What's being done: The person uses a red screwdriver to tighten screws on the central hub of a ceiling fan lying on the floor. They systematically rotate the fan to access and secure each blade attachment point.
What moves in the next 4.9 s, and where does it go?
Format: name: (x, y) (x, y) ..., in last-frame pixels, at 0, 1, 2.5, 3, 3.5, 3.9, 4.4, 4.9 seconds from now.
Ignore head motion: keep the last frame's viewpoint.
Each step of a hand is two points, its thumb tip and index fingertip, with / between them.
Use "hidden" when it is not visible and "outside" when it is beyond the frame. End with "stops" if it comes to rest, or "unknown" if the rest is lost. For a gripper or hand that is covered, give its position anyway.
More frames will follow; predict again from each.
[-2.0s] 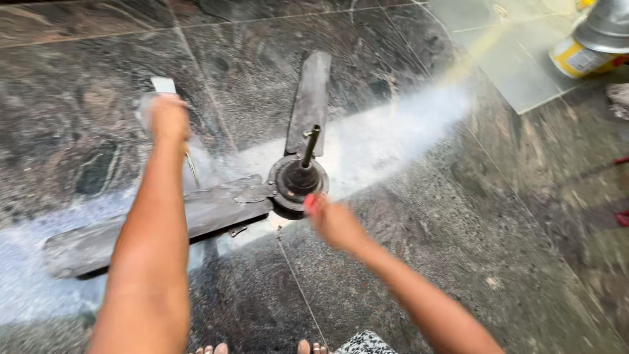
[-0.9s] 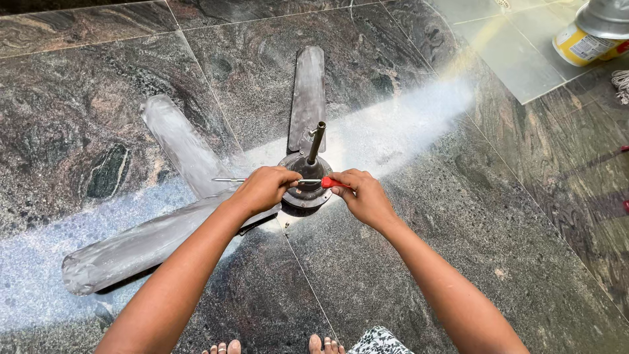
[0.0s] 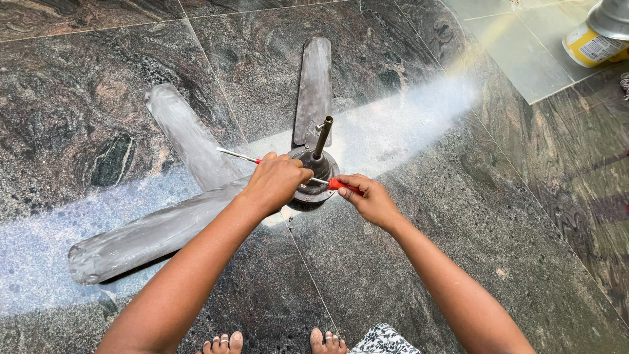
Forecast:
red-handled screwdriver: (336, 184) (334, 208) (336, 193) (330, 193) (317, 186) (305, 185) (312, 177) (312, 178)
screwdriver shaft with red sleeve: (251, 158) (304, 195) (316, 188) (310, 190) (305, 186) (300, 186) (303, 181) (304, 180)
left hand: (297, 178)/(306, 180) (288, 192)/(292, 194) (283, 214)/(269, 171) (287, 226)/(283, 179) (289, 227)/(284, 180) stops
right hand: (338, 191)/(335, 180) (339, 211)/(335, 209) (342, 201)/(338, 190) (336, 199)/(333, 188) (327, 193)/(324, 186) (318, 184)/(323, 180) (324, 179)/(322, 175) (323, 179)/(321, 176)

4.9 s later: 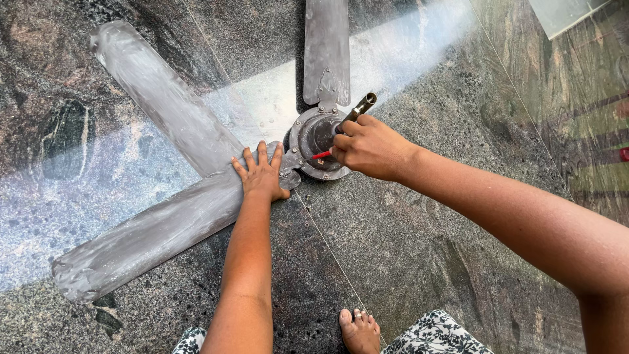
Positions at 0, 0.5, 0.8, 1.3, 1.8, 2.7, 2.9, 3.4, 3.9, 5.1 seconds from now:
right hand: (344, 157)/(339, 151) (345, 157)/(339, 150) (344, 158)/(340, 152) (323, 156)/(346, 149) (330, 147)/(330, 140) (316, 160)/(316, 158) (329, 156)/(332, 158) (318, 172)/(320, 165) (339, 159)/(326, 147) (364, 156)/(341, 150)

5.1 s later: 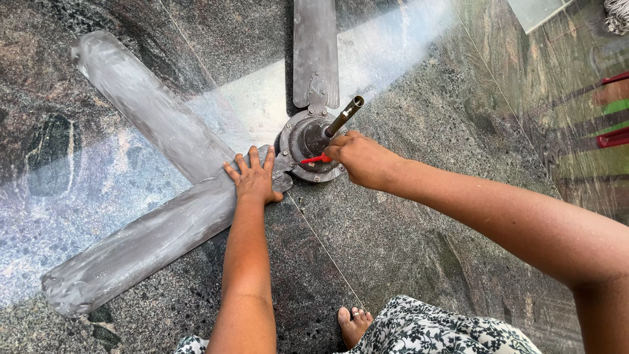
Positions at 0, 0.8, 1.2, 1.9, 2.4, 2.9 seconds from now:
left hand: (283, 199)/(272, 146) (282, 199)/(271, 146) (281, 200)/(271, 147) (282, 199)/(271, 145) (281, 196)/(271, 142) (279, 173)/(275, 151)
right hand: (350, 155)/(328, 151) (328, 150)/(326, 143) (330, 164)/(325, 152) (339, 162)/(327, 156) (342, 149)/(337, 125) (332, 168)/(336, 160)

